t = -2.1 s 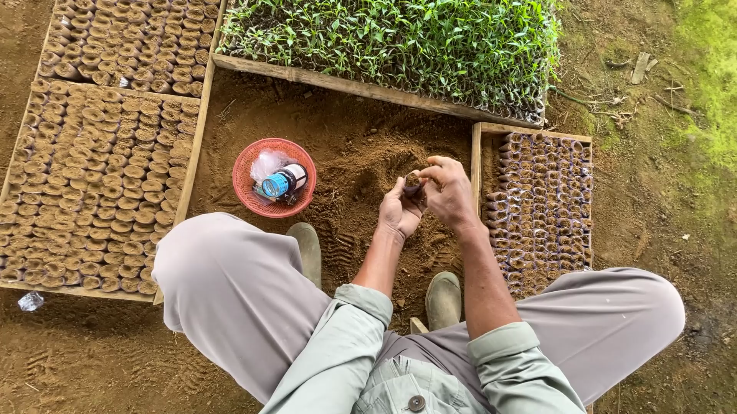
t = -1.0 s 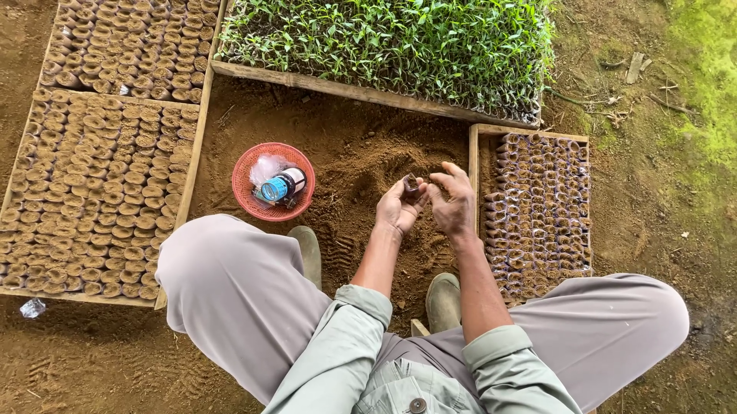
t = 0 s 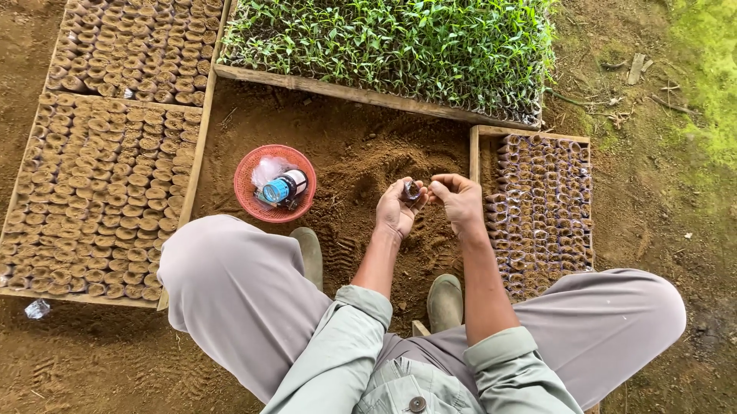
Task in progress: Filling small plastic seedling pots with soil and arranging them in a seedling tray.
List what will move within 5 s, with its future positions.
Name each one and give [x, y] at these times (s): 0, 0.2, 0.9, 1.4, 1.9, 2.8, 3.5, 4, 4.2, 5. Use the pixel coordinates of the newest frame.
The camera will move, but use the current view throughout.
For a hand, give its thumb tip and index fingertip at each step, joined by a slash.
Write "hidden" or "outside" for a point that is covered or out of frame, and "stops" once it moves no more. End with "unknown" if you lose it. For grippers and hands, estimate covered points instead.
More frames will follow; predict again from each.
small plastic seedling pot: [411, 191] [415, 191] [421, 196] [419, 194] [420, 191] [418, 193] [424, 201] [424, 198] [423, 200] [429, 194]
left hand: [398, 178]/[407, 176] [402, 178]/[410, 178] [410, 180]/[421, 180] [405, 177]/[421, 179] [408, 177]/[424, 175] [402, 172]/[423, 181] [408, 178]/[424, 182] [416, 184]/[425, 189] [416, 186]/[426, 192] [419, 188]/[430, 182]
right hand: [432, 182]/[433, 177] [427, 184]/[421, 179] [424, 183]/[423, 177] [416, 189]/[420, 176] [421, 184]/[425, 175] [425, 184]/[430, 177] [430, 195]/[431, 195] [441, 204]/[433, 192] [433, 204]/[434, 199] [440, 189]/[447, 179]

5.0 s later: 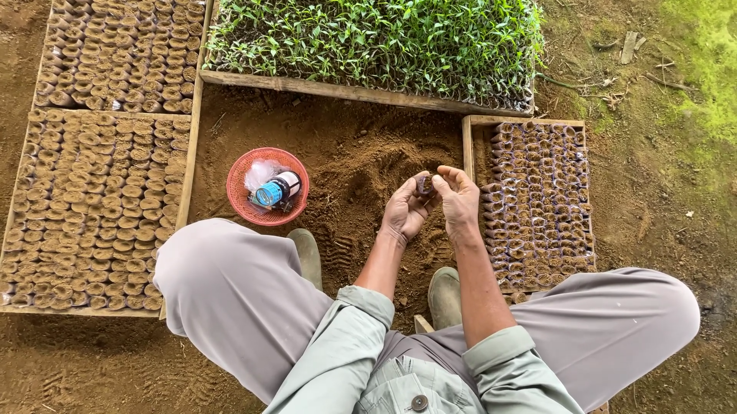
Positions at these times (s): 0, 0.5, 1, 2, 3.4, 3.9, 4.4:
small plastic seedling pot: [423, 184] [421, 189] [414, 192] [417, 191] [466, 203] [466, 206] [471, 202]
left hand: [412, 178]/[423, 172] [409, 175]/[425, 173] [400, 174]/[421, 178] [398, 171]/[421, 178] [463, 204]/[466, 195] [461, 211]/[468, 196] [456, 214]/[466, 195]
right hand: [432, 178]/[439, 168] [421, 183]/[430, 170] [410, 177]/[419, 168] [424, 189]/[429, 190] [474, 202]/[469, 199] [472, 206]/[466, 205] [471, 202]/[474, 194]

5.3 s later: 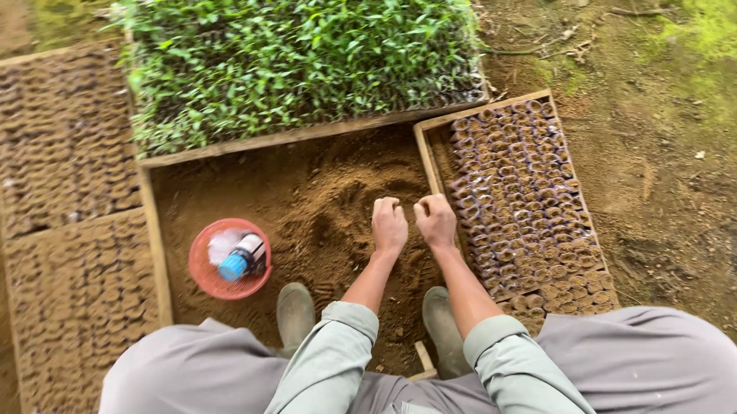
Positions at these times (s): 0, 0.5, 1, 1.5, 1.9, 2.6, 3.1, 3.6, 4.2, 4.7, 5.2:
small plastic seedling pot: hidden hidden hidden hidden hidden [252, 203] [321, 203] [356, 204] [377, 208] [379, 211] [372, 212]
left hand: [398, 209]/[399, 203] [344, 234]/[349, 240] [279, 237]/[282, 233] [240, 242]/[241, 239] [236, 241]/[235, 239] [245, 213]/[254, 215] [307, 205]/[314, 208] [360, 215]/[352, 205] [376, 219]/[360, 195] [376, 216]/[376, 209] [364, 211]/[364, 213]
right hand: [418, 205]/[418, 205] [364, 224]/[371, 228] [296, 213]/[296, 215] [215, 206]/[209, 205] [218, 202]/[221, 205] [254, 198]/[260, 203] [327, 193]/[331, 199] [364, 192]/[366, 203] [388, 196]/[389, 208] [388, 198]/[389, 210] [383, 197]/[388, 201]

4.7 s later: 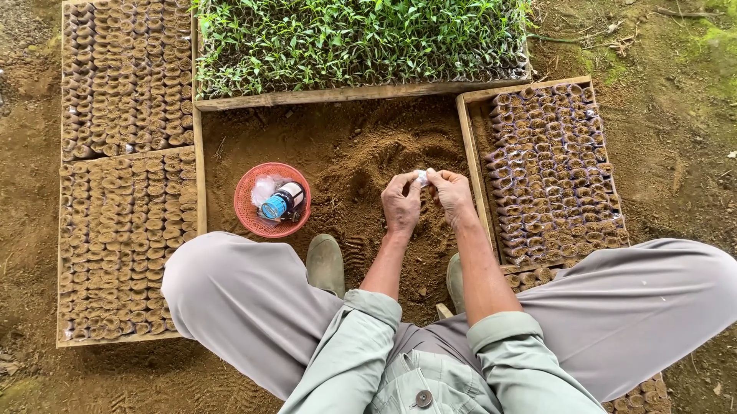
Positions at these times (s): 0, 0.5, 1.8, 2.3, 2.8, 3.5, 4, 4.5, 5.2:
small plastic seedling pot: [421, 178] [414, 180] [411, 183] [404, 185] [403, 188] [396, 191] [383, 192] [373, 193] [379, 192]
left hand: [419, 181]/[420, 174] [407, 177]/[407, 180] [400, 173]/[404, 176] [394, 178]/[396, 183] [395, 179]/[400, 184] [390, 177]/[392, 182] [370, 180]/[376, 184] [357, 182]/[364, 185] [365, 181]/[372, 184]
right hand: [430, 168]/[430, 180] [426, 167]/[429, 172] [407, 183]/[414, 182] [409, 182]/[412, 174] [406, 179]/[406, 181] [400, 182]/[401, 183] [414, 179]/[413, 182] [404, 215]/[401, 215] [388, 175]/[386, 173]

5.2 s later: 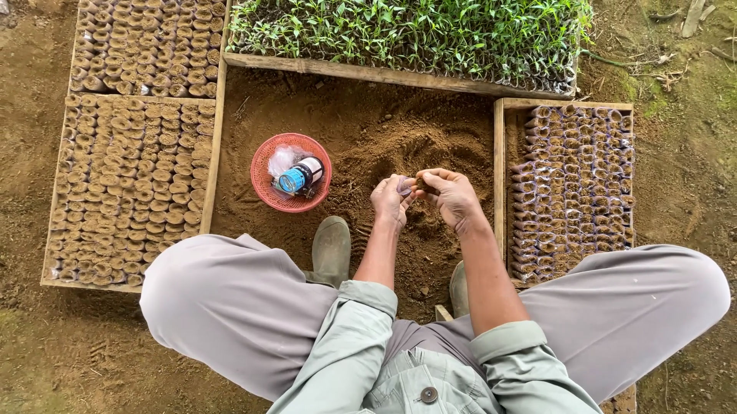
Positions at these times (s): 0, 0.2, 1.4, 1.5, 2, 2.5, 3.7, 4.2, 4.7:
left hand: [392, 173]/[398, 177] [396, 172]/[398, 177] [402, 174]/[412, 174] [403, 174]/[414, 173] [407, 182]/[411, 190] [394, 176]/[409, 175] [400, 168]/[414, 169] [401, 167]/[416, 167] [406, 168]/[420, 168]
right hand: [425, 174]/[421, 171] [418, 178]/[413, 175] [424, 189]/[419, 184] [415, 198]/[416, 188] [421, 192]/[420, 191] [433, 204]/[437, 197] [426, 175]/[423, 171] [426, 180]/[423, 177] [431, 188]/[421, 181]

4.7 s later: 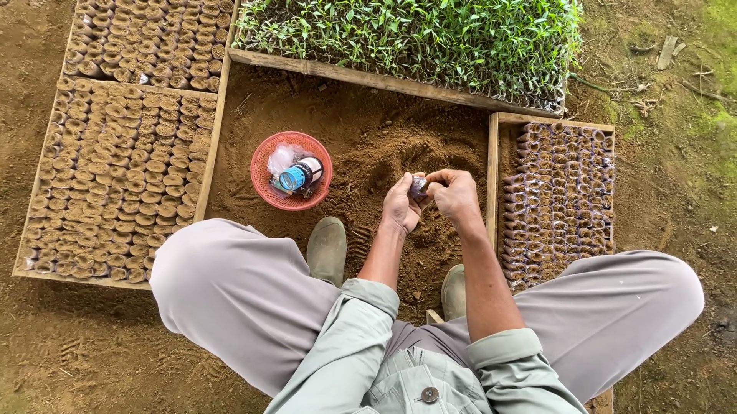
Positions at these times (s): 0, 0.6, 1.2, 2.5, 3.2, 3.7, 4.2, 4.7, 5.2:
right hand: [433, 192]/[423, 185] [434, 186]/[424, 174] [423, 187]/[423, 184] [431, 202]/[432, 199] [430, 178]/[428, 172] [440, 184]/[430, 174] [437, 188]/[425, 177] [434, 179]/[430, 173] [422, 194]/[420, 189]

